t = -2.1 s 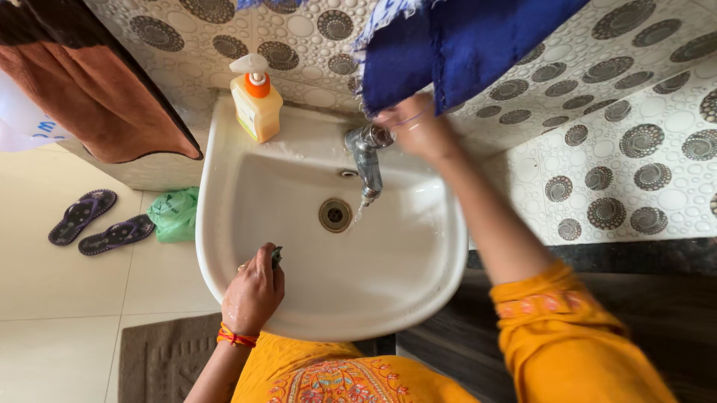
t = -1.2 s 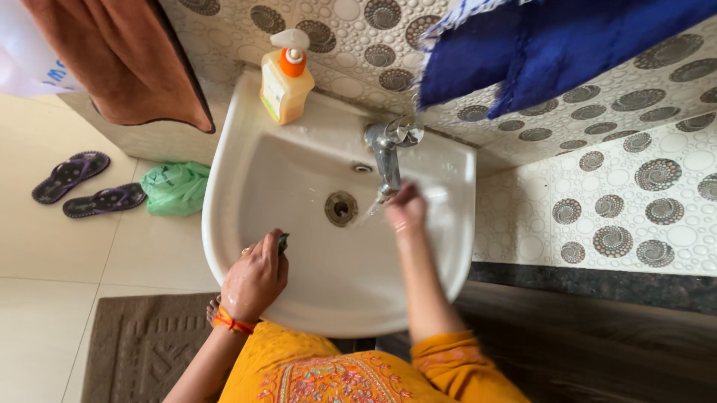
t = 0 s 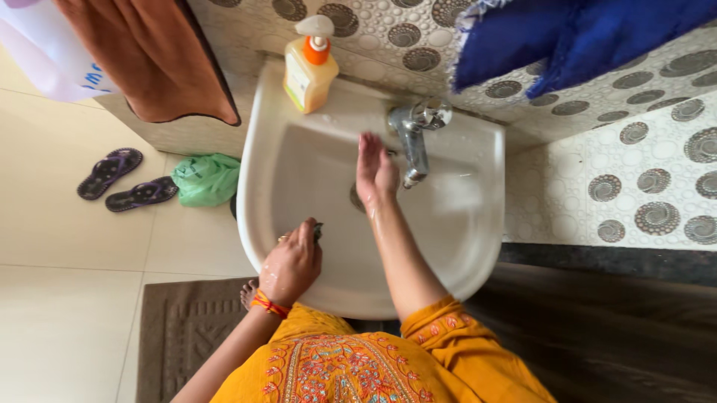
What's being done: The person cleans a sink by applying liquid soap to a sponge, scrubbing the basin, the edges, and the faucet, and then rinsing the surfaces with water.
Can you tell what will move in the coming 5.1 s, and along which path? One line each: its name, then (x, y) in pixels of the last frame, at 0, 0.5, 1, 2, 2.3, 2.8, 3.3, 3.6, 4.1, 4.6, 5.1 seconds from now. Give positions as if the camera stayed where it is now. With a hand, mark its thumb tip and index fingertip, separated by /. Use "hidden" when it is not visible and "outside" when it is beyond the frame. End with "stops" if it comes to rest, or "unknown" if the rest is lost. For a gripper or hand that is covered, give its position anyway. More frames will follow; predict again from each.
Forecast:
dark green scouring pad: (317, 231) (310, 218) (378, 200) (434, 270) (342, 216) (370, 186) (292, 196) (378, 257) (347, 189) (293, 151) (374, 169)
left hand: (314, 243)/(310, 222) (303, 230)/(308, 216) (380, 186)/(384, 184) (419, 272)/(438, 281) (339, 212)/(346, 218) (364, 173)/(368, 167) (249, 182)/(259, 163) (251, 183)/(260, 162) (256, 195)/(263, 170) stops
right hand: (382, 146)/(373, 136) (396, 167)/(395, 165) (412, 200)/(404, 203) (510, 260)/(493, 251) (508, 249)/(489, 244) (388, 170)/(379, 164) (302, 209)/(293, 194) (386, 262)/(367, 261) (364, 185)/(357, 183) (302, 164)/(295, 158) (374, 177)/(368, 170)

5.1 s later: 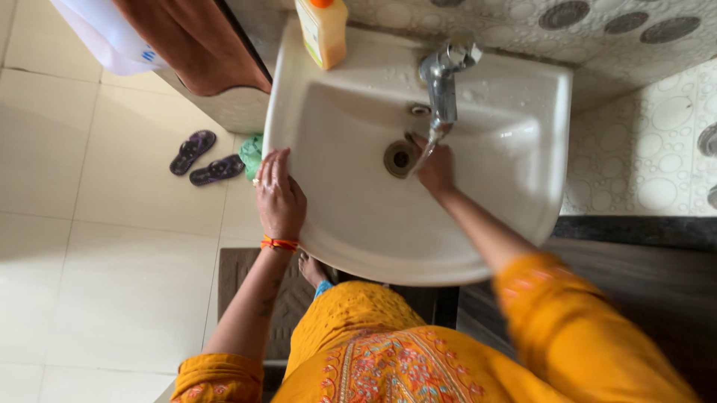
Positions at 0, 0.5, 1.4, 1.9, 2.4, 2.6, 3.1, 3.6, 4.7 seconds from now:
dark green scouring pad: (412, 141) (396, 214) (328, 151) (261, 120) (258, 190) (260, 188) (271, 180) (273, 176) (408, 175)
left hand: (285, 176)/(285, 148) (288, 176)/(289, 150) (323, 154)/(324, 150) (252, 116)/(268, 101) (276, 182)/(260, 166) (274, 182)/(254, 170) (266, 179)/(259, 159) (273, 176)/(252, 162) (423, 158)/(421, 161)
right hand: (414, 150)/(407, 142) (409, 222)/(386, 218) (407, 131)/(405, 132) (302, 131)/(293, 139) (400, 126)/(402, 130) (347, 106)/(344, 115) (311, 221)/(315, 178) (412, 228)/(410, 197) (450, 141)/(451, 143)

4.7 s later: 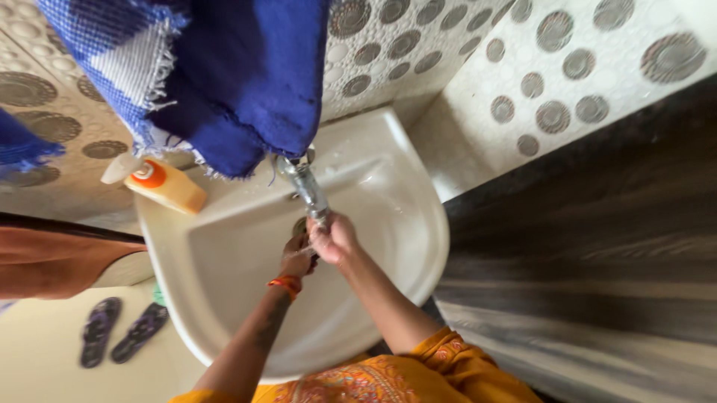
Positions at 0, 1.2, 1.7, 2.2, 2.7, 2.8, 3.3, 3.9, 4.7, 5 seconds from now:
dark green scouring pad: (310, 255) (298, 263) (326, 257) (316, 270) (306, 266) (304, 269) (299, 271) (293, 273) hidden hidden
left hand: (313, 236)/(314, 238) (287, 244)/(285, 243) (322, 249)/(322, 245) (309, 260)/(309, 254) (302, 259)/(297, 248) (301, 263)/(298, 255) (311, 243)/(305, 232) (296, 251)/(296, 251) (337, 201)/(334, 218) (315, 226)/(302, 225)
right hand: (323, 212)/(324, 213) (315, 212)/(313, 215) (357, 143)/(355, 128) (323, 204)/(309, 178) (293, 191)/(297, 169) (297, 214)/(293, 195) (307, 230)/(300, 231) (275, 220)/(266, 231) (397, 191)/(397, 203) (378, 203)/(372, 205)

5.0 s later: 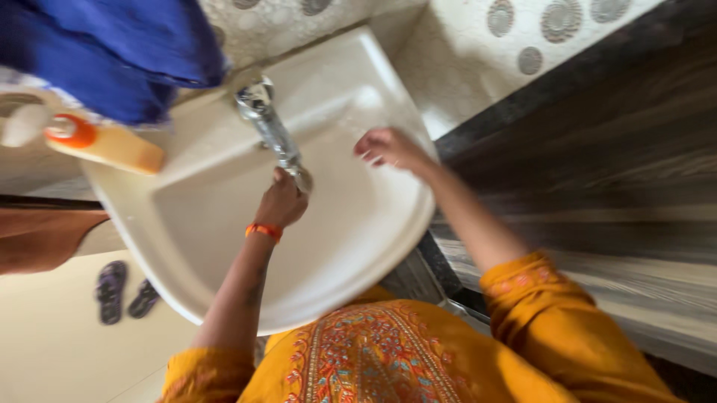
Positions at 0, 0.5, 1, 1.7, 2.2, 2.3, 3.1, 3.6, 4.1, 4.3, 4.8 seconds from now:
left hand: (301, 181)/(288, 181) (224, 180)/(239, 167) (364, 151)/(373, 148) (293, 165)/(299, 167) (243, 204)/(256, 207) (231, 215)/(241, 219) (179, 320)/(169, 291) (190, 310)/(177, 288) (195, 303)/(180, 288) (196, 303)/(181, 288) (203, 302)/(184, 289)
right hand: (365, 148)/(359, 151) (300, 169)/(286, 171) (391, 143)/(381, 149) (361, 164)/(350, 172) (280, 168)/(271, 173) (254, 170)/(245, 176) (225, 237)/(224, 246) (296, 215)/(303, 225) (270, 199)/(274, 205) (291, 264)/(298, 276) (330, 207)/(329, 209)

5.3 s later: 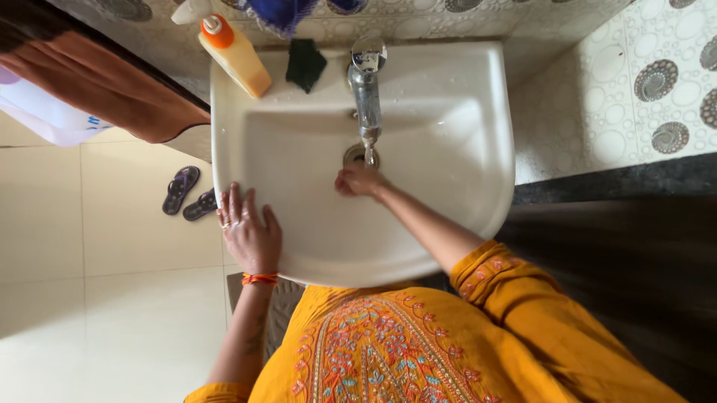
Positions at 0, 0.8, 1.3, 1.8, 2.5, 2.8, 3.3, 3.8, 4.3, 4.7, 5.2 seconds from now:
dark green scouring pad: (305, 64) (305, 64) (343, 174) (279, 215) (382, 177) (404, 181) (403, 180) (562, 74) (511, 36) (348, 137) (158, 166)
left hand: (265, 205)/(249, 188) (379, 101)/(364, 85) (345, 170)/(347, 159) (298, 199)/(309, 202) (386, 156)/(395, 153) (407, 132)/(397, 152) (385, 153)/(393, 151) (367, 185)/(361, 165) (321, 213)/(315, 198) (314, 212)/(310, 202) (170, 241)/(189, 217)
right hand: (340, 167)/(340, 179) (452, 194)/(447, 189) (396, 149)/(383, 152) (285, 95)/(284, 69) (390, 171)/(396, 160) (394, 171)/(399, 161) (390, 159)/(391, 158) (511, 77)/(514, 78) (474, 63)/(466, 48) (373, 143)/(362, 131) (247, 161)/(210, 148)

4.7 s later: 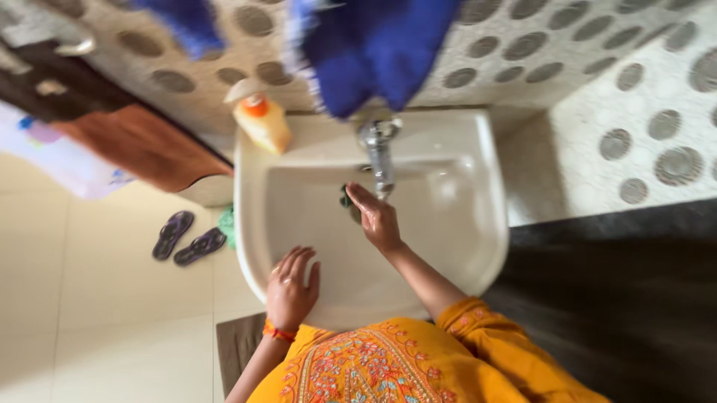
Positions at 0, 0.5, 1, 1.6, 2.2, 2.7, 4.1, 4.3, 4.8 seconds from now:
dark green scouring pad: (348, 198) (220, 208) (410, 313) (330, 279) (352, 214) (333, 229) (350, 229) (383, 213) (329, 226)
chrome faucet handle: (380, 130) (380, 130) (380, 130) (380, 130) (380, 130) (380, 130) (380, 130) (380, 130) (365, 132)
left hand: (313, 263)/(310, 253) (177, 288)/(196, 265) (210, 257)/(225, 244) (243, 243)/(244, 236) (242, 251)/(243, 244) (329, 226)/(333, 221) (349, 228)/(352, 221) (373, 211)/(379, 210) (327, 232)/(322, 224)
right hand: (367, 201)/(357, 191) (254, 215)/(224, 203) (424, 316)/(409, 321) (342, 280)/(334, 273) (356, 221)/(357, 217) (346, 228)/(341, 221) (391, 152)/(382, 155) (376, 120)/(375, 124) (348, 118)/(371, 117)

